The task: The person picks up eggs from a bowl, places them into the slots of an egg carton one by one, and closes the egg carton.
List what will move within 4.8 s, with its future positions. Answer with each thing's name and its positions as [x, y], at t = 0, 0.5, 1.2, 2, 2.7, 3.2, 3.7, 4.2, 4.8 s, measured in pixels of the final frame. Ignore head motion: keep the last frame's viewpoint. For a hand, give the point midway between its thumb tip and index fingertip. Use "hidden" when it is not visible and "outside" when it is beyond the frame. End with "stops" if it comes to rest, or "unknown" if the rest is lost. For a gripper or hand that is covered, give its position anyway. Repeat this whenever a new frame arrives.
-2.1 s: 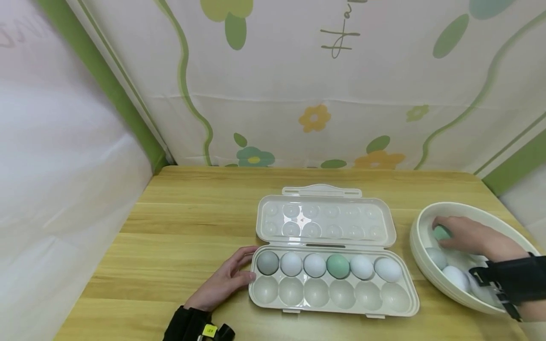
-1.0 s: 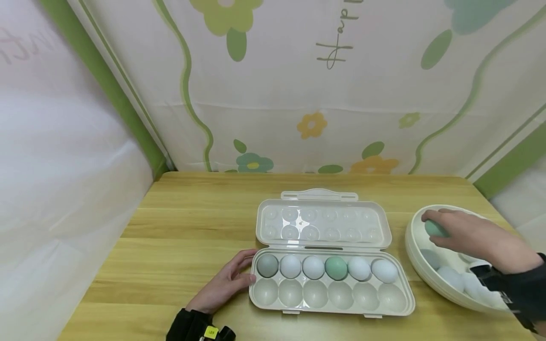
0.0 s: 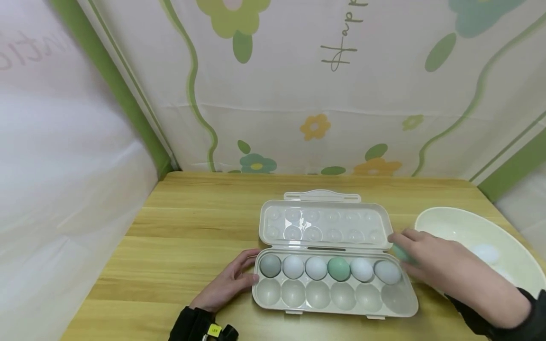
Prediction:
mint green egg: [403, 252] [373, 267] [331, 281] [291, 296] [293, 293] stops
right hand: [398, 257] [369, 274] [326, 288] [284, 293] [292, 281] [294, 290] [294, 296] [301, 293] [345, 282]

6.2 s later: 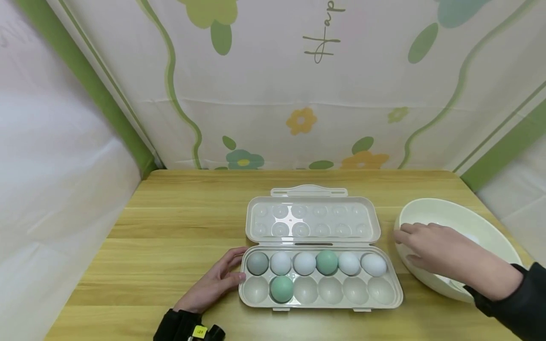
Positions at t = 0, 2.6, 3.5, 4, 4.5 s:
right hand: [408, 253] [411, 252] [419, 249] [418, 247] [409, 245]

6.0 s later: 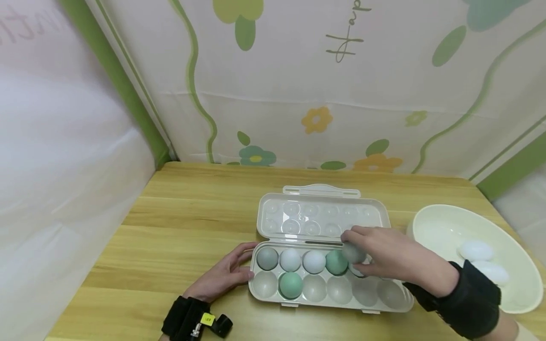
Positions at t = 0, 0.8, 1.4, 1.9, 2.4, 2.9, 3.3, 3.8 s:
grey egg: [354, 251] [315, 260] [285, 274] [267, 283] stops
right hand: [351, 258] [315, 265] [280, 279] [265, 289] [261, 291] [262, 286] [260, 285] [270, 276]

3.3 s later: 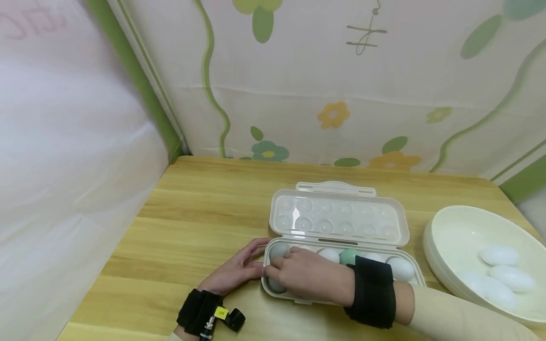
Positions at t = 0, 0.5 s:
right hand: [275, 282] [285, 274]

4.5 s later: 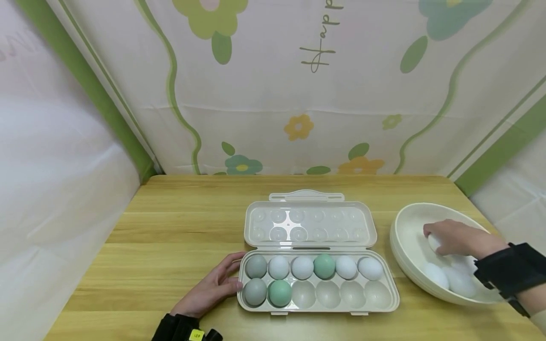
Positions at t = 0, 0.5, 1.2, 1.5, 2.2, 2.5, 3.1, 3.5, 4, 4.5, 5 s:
white egg: [436, 242] [427, 242] [421, 237] [417, 234] [382, 247] [367, 256] [332, 271] [320, 277] [308, 280] [301, 285] [302, 293]
right hand: [437, 249] [425, 249] [417, 243] [413, 239] [380, 248] [364, 259] [333, 276] [320, 282] [306, 283] [299, 287] [300, 294]

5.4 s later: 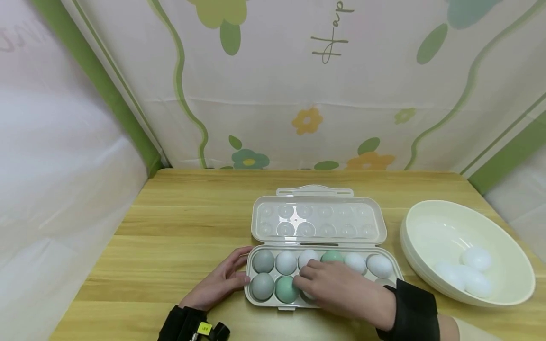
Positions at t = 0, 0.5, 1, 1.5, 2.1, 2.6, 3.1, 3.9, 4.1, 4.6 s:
right hand: [306, 291] [306, 290] [307, 289] [321, 285] [354, 276] [387, 265] [422, 247] [450, 251] [451, 261] [445, 273]

